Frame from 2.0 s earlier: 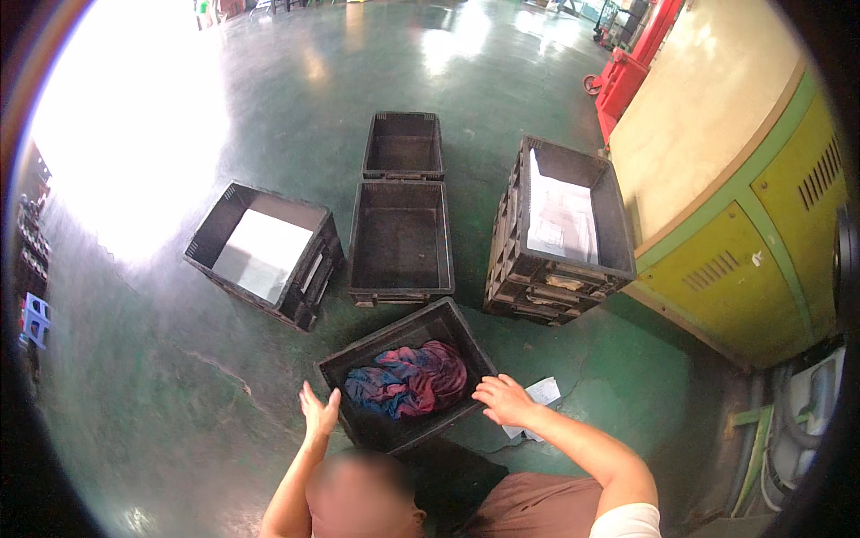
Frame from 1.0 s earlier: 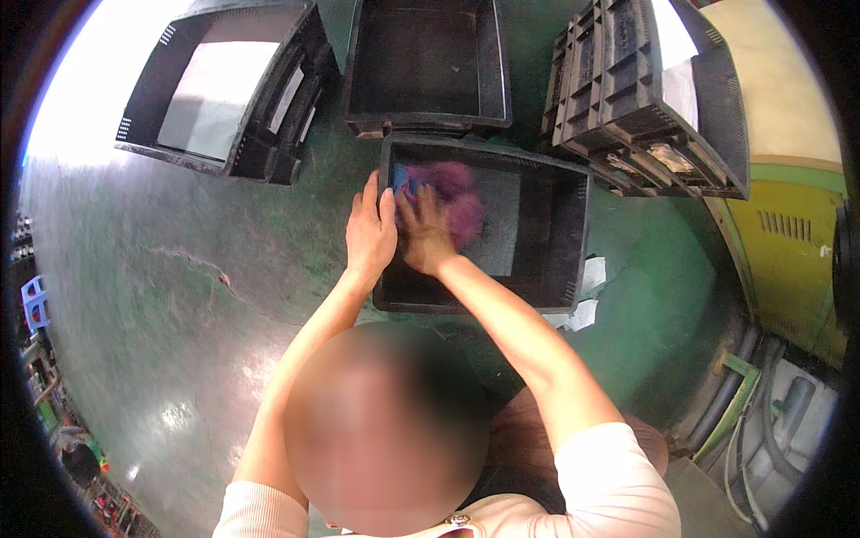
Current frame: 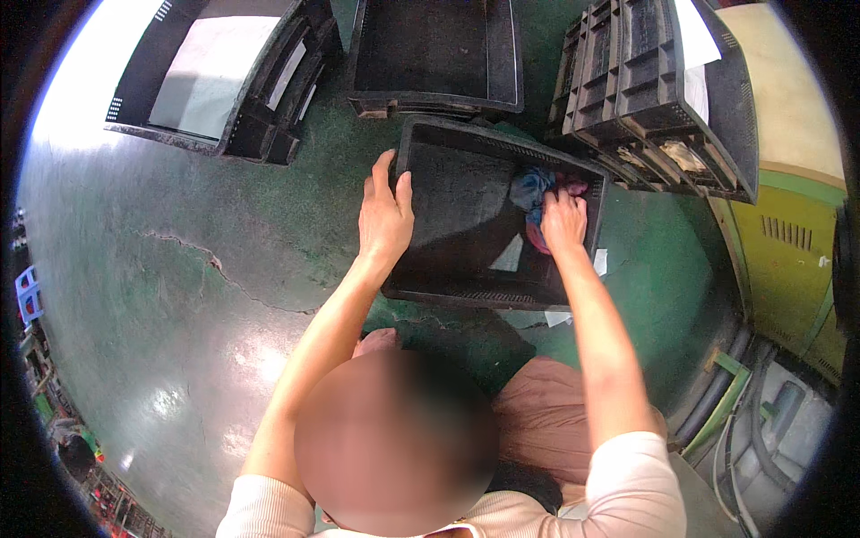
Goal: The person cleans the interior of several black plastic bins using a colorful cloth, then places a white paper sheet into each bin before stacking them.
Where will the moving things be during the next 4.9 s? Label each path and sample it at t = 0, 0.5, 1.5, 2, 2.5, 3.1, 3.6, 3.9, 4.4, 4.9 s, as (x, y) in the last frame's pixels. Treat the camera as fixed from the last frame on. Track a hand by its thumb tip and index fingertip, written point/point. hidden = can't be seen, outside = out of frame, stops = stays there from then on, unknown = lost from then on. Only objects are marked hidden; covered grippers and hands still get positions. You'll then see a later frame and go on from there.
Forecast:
blue and pink cloth: (542, 204) (447, 240) (471, 185) (443, 263) (542, 221) (478, 267) (423, 256) (380, 253) (417, 141) (527, 198)
black plastic bin: (494, 215) (502, 215) (511, 226) (504, 231) (509, 225) (481, 231) (494, 237) (498, 238) (454, 276) (499, 268)
left hand: (402, 178)/(385, 153) (403, 178)/(386, 152) (412, 175)/(397, 143) (413, 175)/(400, 145) (409, 175)/(397, 148) (415, 174)/(403, 147) (397, 167)/(409, 157) (403, 182)/(412, 168) (399, 175)/(408, 164) (415, 202)/(395, 170)
right hand: (540, 205)/(540, 198) (440, 269)/(427, 257) (426, 186)/(425, 159) (452, 273)/(459, 265) (546, 205)/(552, 203) (466, 260)/(478, 264) (432, 249)/(432, 222) (391, 231)/(403, 202) (453, 87)/(471, 77) (540, 193)/(540, 171)

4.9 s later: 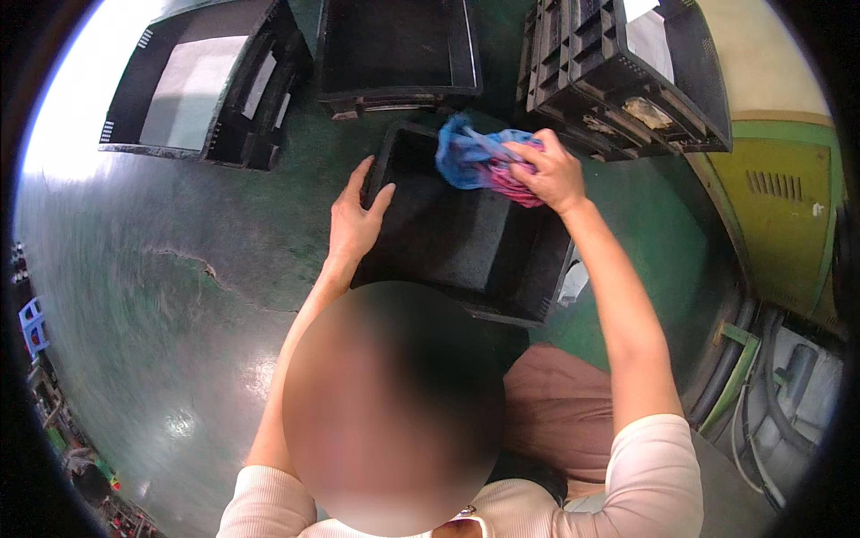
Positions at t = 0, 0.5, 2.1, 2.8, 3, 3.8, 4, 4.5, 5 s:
blue and pink cloth: (486, 161) (547, 256) (633, 287) (612, 273) stops
black plastic bin: (464, 229) (475, 222) (525, 276) stops
white paper sheet: (646, 24) (646, 24) (646, 24) (646, 24) (668, 41) (710, 149) (602, 204) (467, 240) (464, 229)
left hand: (392, 189)/(372, 161) (389, 189)/(349, 162) (351, 198)/(328, 168) (304, 265)/(291, 244) (358, 266)/(349, 242) (503, 168)/(527, 164) (444, 185)/(448, 175) (392, 217)/(382, 204) (431, 250)/(453, 221)
right hand: (515, 169)/(512, 148) (561, 281)/(568, 260) (658, 288)/(654, 263) (662, 72)/(675, 71) outside/(644, 5) (759, 217)/(753, 212) (663, 264)/(659, 261) (475, 277)/(482, 230) (449, 267)/(463, 212)

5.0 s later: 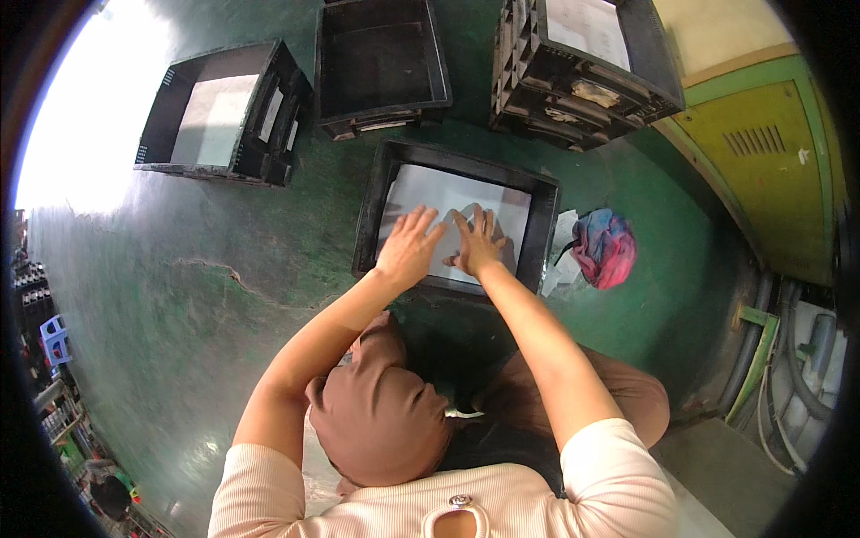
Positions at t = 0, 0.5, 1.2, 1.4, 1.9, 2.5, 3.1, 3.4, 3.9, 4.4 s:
black plastic bin: (457, 225) (457, 225) (397, 153) (226, 136) (193, 97) (183, 97) (171, 105) (182, 103) (181, 95) (181, 95)
black plastic bin: (382, 65) (382, 65) (382, 65) (382, 65) (382, 65) (382, 65) (382, 65) (382, 65) (379, 56) (392, 101)
white paper sheet: (454, 225) (177, 102) stops
left hand: (425, 244)/(442, 217) (420, 240)/(436, 212) (245, 247)/(230, 207) (112, 237)/(105, 219) (189, 310)/(190, 297) (205, 282)/(207, 269) (214, 269)/(218, 257) (205, 289)/(209, 278) (218, 303)/(223, 291) (282, 303)/(285, 290)
right hand: (449, 264)/(457, 213) (482, 231)/(492, 187) (558, 204)/(556, 179) (373, 105)/(390, 102) (234, 61)/(260, 63) (222, 62)/(244, 66) (212, 70)/(229, 74) (220, 75)/(245, 75) (383, 120)/(397, 93) (422, 179)/(414, 163)

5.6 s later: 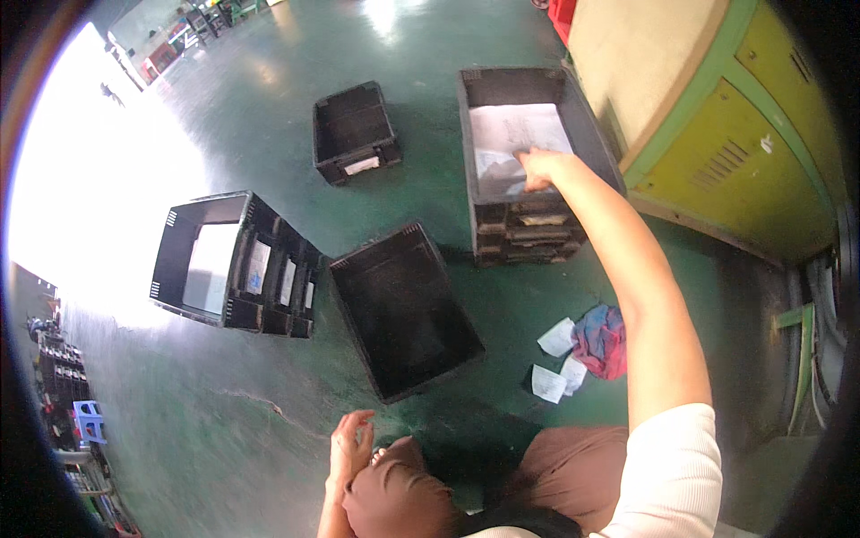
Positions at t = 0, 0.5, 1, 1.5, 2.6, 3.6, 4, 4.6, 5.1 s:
black plastic bin: (404, 311) (404, 311) (404, 311) (404, 311) (404, 311) (404, 311) (404, 311) (388, 307) (245, 229)
white paper sheet: (517, 145) (517, 141) (517, 140) (509, 130) (350, 296) (383, 313) (388, 319) (175, 252) (175, 252)
left hand: (367, 426)/(369, 415) (366, 437)/(365, 426) (365, 431)/(364, 421) (362, 442)/(360, 432) (382, 340)/(383, 327) (361, 387)/(355, 375) (368, 390)/(364, 378) (340, 366)/(343, 349) (163, 320)/(160, 310)
right hand: (525, 184)/(520, 161) (542, 186)/(517, 160) (543, 192)/(520, 163) (549, 162)/(546, 155) (460, 322)/(457, 301) (399, 344)/(397, 304) (411, 343)/(409, 301) (483, 312)/(493, 288) (289, 152)/(269, 121)

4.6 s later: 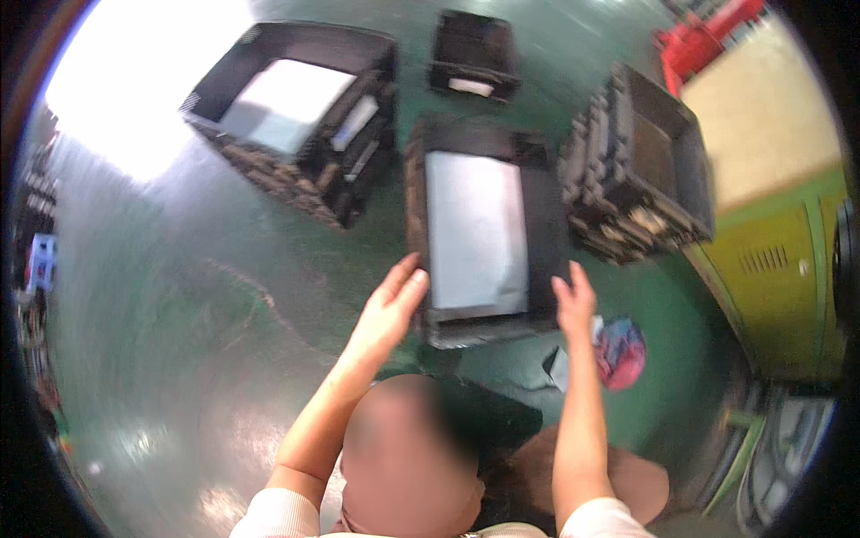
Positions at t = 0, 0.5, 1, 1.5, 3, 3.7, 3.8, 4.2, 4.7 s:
black plastic bin: (486, 231) (384, 67) (293, 71) (271, 65) (290, 47) stops
small white and blue label: (355, 122) hidden hidden hidden (355, 121) (555, 269) (585, 308) (574, 367) (574, 367)
left hand: (424, 274)/(417, 257) (190, 136)/(189, 125) (175, 102)/(193, 101) (191, 156)/(194, 149) (312, 55)/(276, 46) (305, 50)/(281, 35) (304, 47)/(283, 32) (389, 136)/(404, 108) (458, 110)/(459, 91)
right hand: (559, 279)/(573, 261) (520, 25)/outside outside outside (374, 111)/(376, 113) (573, 279)/(574, 279) (599, 311)/(601, 312) (516, 293)/(535, 264) (474, 305)/(503, 261)

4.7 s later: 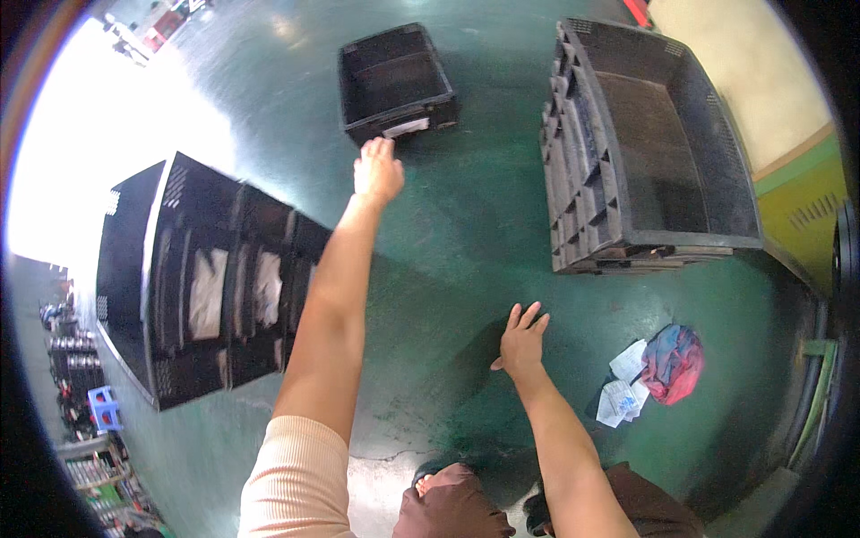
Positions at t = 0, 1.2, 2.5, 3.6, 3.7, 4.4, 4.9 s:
black plastic bin: (395, 83) (451, 241) (452, 278) stops
black plastic bin: (661, 137) (661, 137) (810, 153) (691, 221) (692, 219) (684, 174) (752, 116)
black plastic bin: (591, 202) (591, 202) (591, 202) (591, 202) (591, 202) (617, 234) (680, 181)
left hand: (399, 164)/(390, 141) (476, 342)/(470, 296) (628, 282)/(632, 266) (575, 284)/(576, 265) (576, 283)/(576, 264) (582, 264)/(584, 246) (555, 260)/(557, 252)
right hand: (498, 367)/(516, 310) (674, 259)/(652, 254) unknown

